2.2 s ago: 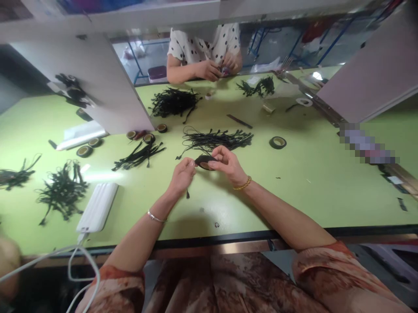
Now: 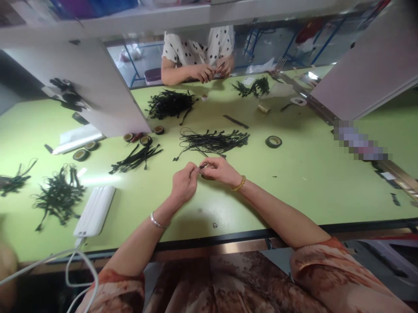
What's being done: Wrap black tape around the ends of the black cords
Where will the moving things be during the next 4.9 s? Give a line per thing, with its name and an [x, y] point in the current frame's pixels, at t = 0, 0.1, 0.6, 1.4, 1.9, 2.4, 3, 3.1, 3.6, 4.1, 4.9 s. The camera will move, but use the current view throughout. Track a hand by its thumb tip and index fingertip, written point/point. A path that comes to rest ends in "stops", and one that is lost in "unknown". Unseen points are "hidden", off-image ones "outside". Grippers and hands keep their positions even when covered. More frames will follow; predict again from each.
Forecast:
black tape roll: [206, 172] [206, 173] [205, 177] [204, 167] [197, 174] stops
black cord: [199, 169] [199, 170] [199, 170] [209, 174] [183, 174] [193, 168] [194, 165] [194, 168] [191, 172] [146, 155] hidden
black cord: hidden hidden hidden hidden hidden hidden hidden hidden hidden [205, 155] [188, 159]
left hand: [198, 169]/[197, 175] [197, 170]/[197, 176] [199, 170]/[193, 179] [208, 174]/[203, 182] [188, 158]/[190, 166] [196, 163]/[193, 174] [196, 170]/[194, 179] [195, 170]/[192, 179] [196, 173]/[190, 181] [154, 156]/[153, 150] [192, 163]/[193, 160]
right hand: [200, 172]/[201, 172] [199, 172]/[201, 173] [197, 176]/[201, 177] [198, 171]/[200, 175] [191, 178]/[191, 160] [196, 167]/[197, 168] [205, 160]/[210, 165] [206, 157]/[208, 161] [204, 159]/[211, 169] [210, 157]/[210, 159] [197, 166]/[199, 171]

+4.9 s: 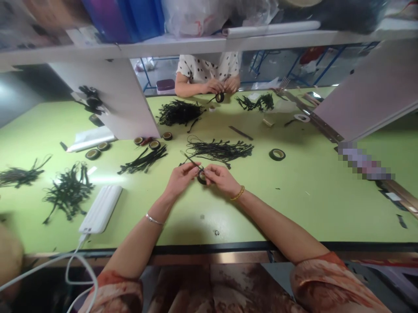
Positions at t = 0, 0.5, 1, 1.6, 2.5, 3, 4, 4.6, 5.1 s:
black cord: [195, 164] [203, 180] [201, 174] [190, 163] [194, 168] [202, 173] [213, 175] [199, 178] [198, 179]
left hand: [199, 168]/[199, 165] [209, 180]/[204, 187] [205, 176]/[203, 178] [192, 169]/[192, 166] [196, 169]/[192, 168] [202, 175]/[199, 173] [206, 179]/[205, 179] [200, 181]/[199, 178] [199, 177]/[198, 179]
right hand: [204, 171]/[205, 176] [202, 171]/[202, 172] [215, 158]/[214, 163] [203, 176]/[203, 175] [202, 178]/[204, 178] [201, 174]/[204, 171] [210, 170]/[208, 164] [211, 174]/[208, 162] [201, 187]/[204, 176]

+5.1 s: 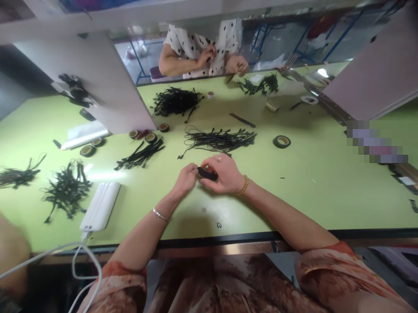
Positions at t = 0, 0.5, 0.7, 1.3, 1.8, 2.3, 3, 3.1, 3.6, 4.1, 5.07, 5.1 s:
black tape roll: [208, 173] [206, 166] [206, 164] [213, 168] [212, 161] [210, 162] [208, 165] [208, 166] [207, 166] [212, 184] [212, 166] [211, 167]
black cord: [197, 171] [198, 167] [200, 168] [209, 173] [210, 172] [210, 172] [197, 164] [198, 163] [199, 164] [210, 174] [199, 165] [199, 164]
left hand: [198, 170]/[197, 171] [198, 164]/[194, 173] [200, 167]/[197, 171] [209, 175]/[206, 177] [208, 174]/[211, 172] [210, 174]/[208, 178] [200, 160]/[192, 170] [200, 159]/[192, 168] [199, 164]/[199, 169] [212, 177]/[207, 180] [199, 162]/[198, 173] [198, 161]/[197, 172]
right hand: [200, 180]/[203, 168] [201, 175]/[210, 170] [204, 173]/[210, 171] [205, 165]/[209, 163] [207, 159]/[212, 153] [206, 160]/[213, 153] [207, 171]/[214, 162] [208, 172]/[214, 166] [210, 175]/[214, 170] [206, 169]/[212, 173] [211, 171]/[215, 162] [210, 172]/[213, 164]

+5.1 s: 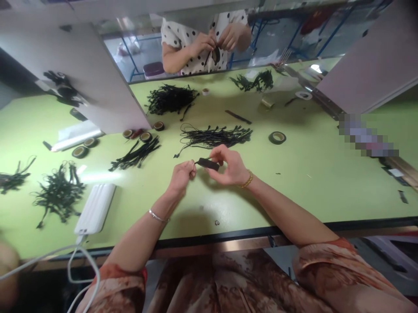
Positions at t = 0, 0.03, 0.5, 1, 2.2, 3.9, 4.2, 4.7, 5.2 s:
black tape roll: [208, 164] [207, 165] [204, 162] [202, 164] [211, 166] [210, 171] [209, 167] [215, 169] [215, 169]
black cord: [195, 163] [195, 162] [195, 158] [193, 158] [208, 175] [202, 163] [207, 169] [219, 183] [206, 173]
left hand: [195, 161]/[194, 172] [194, 160]/[194, 171] [196, 162]/[194, 165] [193, 159]/[189, 167] [209, 182]/[207, 186] [205, 164]/[197, 173] [207, 169]/[201, 178] [215, 185]/[216, 190] [207, 173]/[206, 180]
right hand: [207, 169]/[211, 161] [206, 171]/[209, 162] [207, 169]/[206, 163] [203, 172]/[205, 166] [207, 174]/[205, 169] [208, 181]/[212, 171] [207, 176]/[211, 164] [218, 167]/[212, 158] [217, 175]/[220, 162]

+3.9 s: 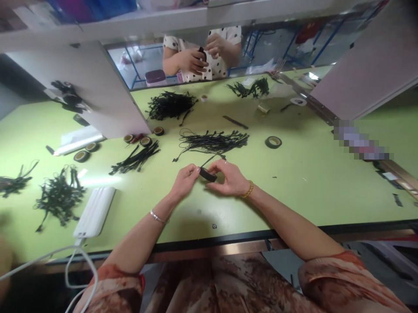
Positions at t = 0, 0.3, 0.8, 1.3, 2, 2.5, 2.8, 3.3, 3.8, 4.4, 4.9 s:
black tape roll: [208, 175] [207, 171] [213, 173] [213, 172] [209, 177] [215, 174] [216, 172] [213, 172] [213, 178] [211, 176] [216, 172]
black cord: [201, 167] [205, 172] [216, 187] [204, 176] [202, 173] [216, 186] [209, 183] [203, 169] [204, 172] [208, 179] [215, 185]
left hand: [203, 168]/[195, 176] [205, 173]/[199, 182] [213, 189]/[213, 194] [205, 176]/[204, 183] [203, 174]/[202, 180] [215, 190]/[208, 195] [211, 185]/[206, 190] [205, 168]/[203, 176] [206, 173]/[201, 179] [210, 184]/[206, 188] [213, 187]/[208, 192]
right hand: [206, 185]/[209, 175] [205, 180]/[209, 168] [215, 171]/[210, 162] [214, 178]/[217, 166] [219, 156]/[211, 165] [217, 168]/[217, 163] [219, 170]/[219, 162] [217, 181]/[217, 171] [214, 190]/[215, 180] [218, 155]/[208, 166] [217, 164]/[224, 158]

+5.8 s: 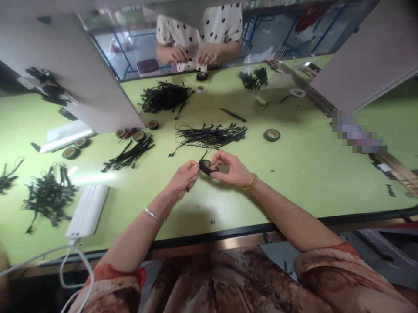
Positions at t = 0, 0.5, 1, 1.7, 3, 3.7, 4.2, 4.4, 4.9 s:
black cord: [198, 165] [199, 168] [210, 178] [197, 166] [208, 176] [200, 167] [202, 175] [211, 179] [202, 169]
left hand: [201, 163]/[196, 171] [202, 170]/[198, 176] [211, 183]/[206, 187] [201, 162]/[195, 170] [209, 178]/[202, 188] [203, 166]/[199, 175] [207, 177]/[208, 181] [210, 181]/[206, 189] [204, 168]/[198, 181]
right hand: [210, 175]/[213, 166] [214, 153]/[215, 162] [207, 170]/[211, 161] [213, 174]/[215, 162] [216, 164]/[226, 154] [207, 177]/[205, 164] [215, 162]/[206, 159] [211, 163]/[209, 159] [218, 161]/[222, 155]

